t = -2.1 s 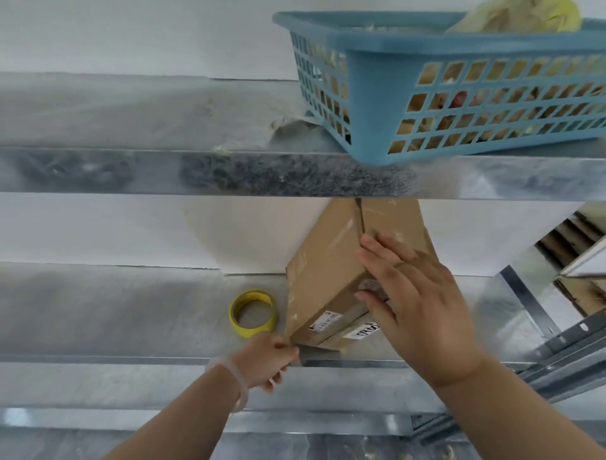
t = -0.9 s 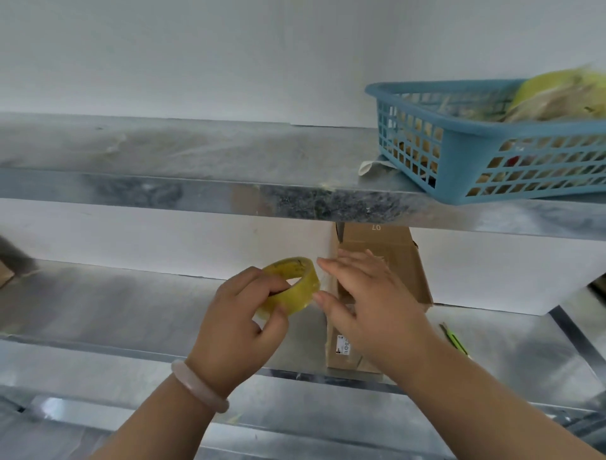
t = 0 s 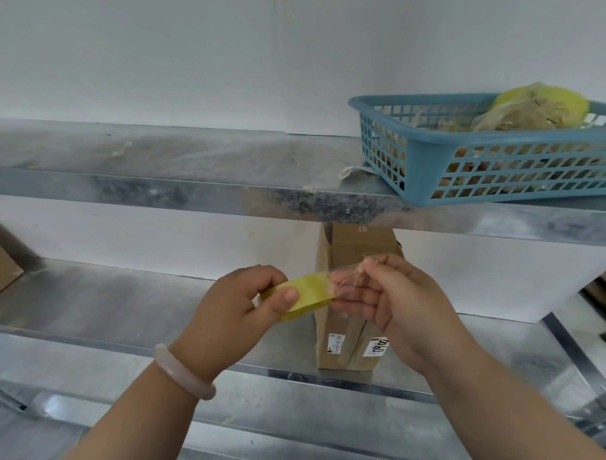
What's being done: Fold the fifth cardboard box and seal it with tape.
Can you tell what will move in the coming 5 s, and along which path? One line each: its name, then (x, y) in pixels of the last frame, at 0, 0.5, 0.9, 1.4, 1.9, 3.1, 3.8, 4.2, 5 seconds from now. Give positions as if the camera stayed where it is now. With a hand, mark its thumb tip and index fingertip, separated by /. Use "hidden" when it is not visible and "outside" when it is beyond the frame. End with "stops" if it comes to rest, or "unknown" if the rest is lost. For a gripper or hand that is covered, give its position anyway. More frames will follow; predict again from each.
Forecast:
yellow tape roll: (297, 295) (306, 304) (293, 295) (302, 294) (305, 286) (310, 280) (301, 272) (293, 275) (301, 287)
left hand: (296, 287)/(286, 302) (323, 307)/(293, 312) (317, 302)/(280, 299) (322, 291)/(288, 293) (321, 285)/(292, 286) (326, 278)/(302, 284) (322, 282)/(310, 273) (315, 293)/(318, 272) (320, 287)/(321, 293)
right hand: (360, 262)/(352, 270) (401, 289)/(409, 292) (439, 291)/(438, 292) (421, 287)/(428, 296) (416, 284)/(423, 294) (395, 288)/(385, 264) (338, 285)/(340, 258) (339, 288)/(342, 259) (367, 294)/(373, 253)

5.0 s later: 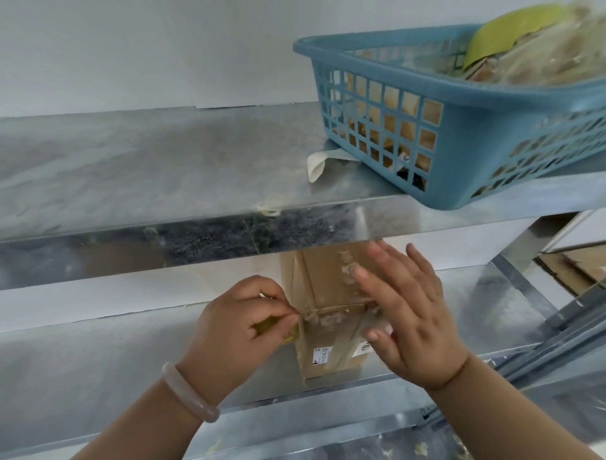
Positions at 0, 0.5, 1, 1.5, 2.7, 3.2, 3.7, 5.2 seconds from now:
brown cardboard box with white labels: (333, 305) (333, 305) (333, 305) (333, 305) (333, 305) (333, 305) (352, 297) (372, 330)
yellow tape roll: (276, 328) (279, 339) (270, 343) (250, 349) (221, 343) (236, 359) stops
green utility knife: hidden (431, 329) (400, 381) outside (405, 348) (439, 334) stops
left hand: (297, 314)/(299, 318) (295, 324)/(299, 327) (288, 340)/(291, 325) (270, 336)/(273, 332) (244, 362)/(242, 369) (258, 325)/(263, 301) (322, 283)/(293, 249) (306, 340)/(285, 301)
right hand: (362, 314)/(356, 256) (444, 339)/(440, 342) (409, 392)/(401, 371) (296, 433)/(288, 399) (439, 374)/(433, 352) (416, 310)/(418, 289) (384, 278)/(365, 258) (463, 375)/(453, 335)

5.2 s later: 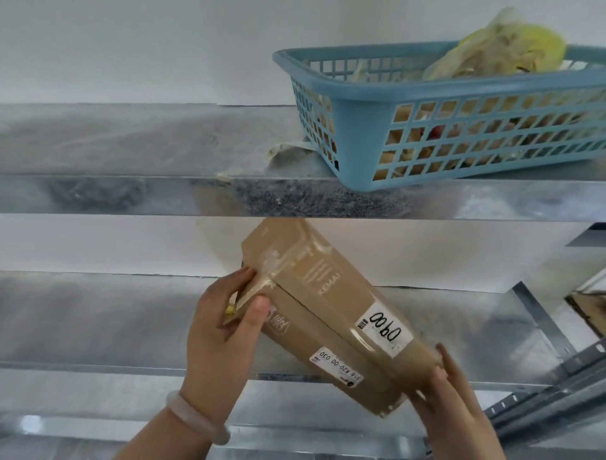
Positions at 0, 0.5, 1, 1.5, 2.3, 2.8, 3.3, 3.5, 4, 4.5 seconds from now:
brown cardboard box with white labels: (331, 313) (330, 338) (328, 346) (330, 342) (328, 342) (330, 344) (335, 337) (327, 314) (321, 333) (324, 336)
left hand: (260, 301)/(255, 270) (257, 327)/(263, 329) (270, 336)/(258, 299) (292, 325)/(267, 284) (298, 315)/(273, 283) (273, 300)/(260, 292) (258, 301)/(249, 280) (264, 315)/(238, 279) (249, 349)/(226, 303) (243, 320)/(243, 306)
right hand: (422, 380)/(427, 344) (394, 317)/(399, 295) (385, 326)/(400, 294) (363, 327)/(392, 289) (358, 311)/(392, 290) (381, 313)/(393, 308) (411, 292)/(411, 296) (417, 309)/(420, 277) (401, 342)/(423, 294) (408, 329)/(401, 312)

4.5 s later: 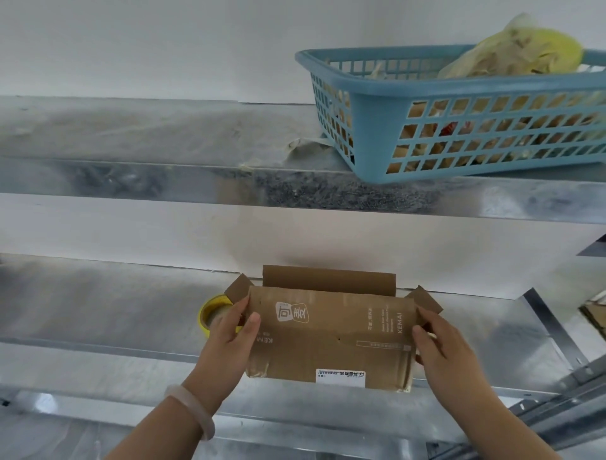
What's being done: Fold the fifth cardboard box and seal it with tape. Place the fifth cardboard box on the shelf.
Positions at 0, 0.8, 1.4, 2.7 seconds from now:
brown cardboard box with white labels: (331, 330) (214, 318) outside outside
left hand: (254, 309)/(254, 296) (83, 331)/(103, 342) outside outside
right hand: (415, 327)/(409, 311) (319, 296)/(320, 310) (5, 281)/(16, 282) outside

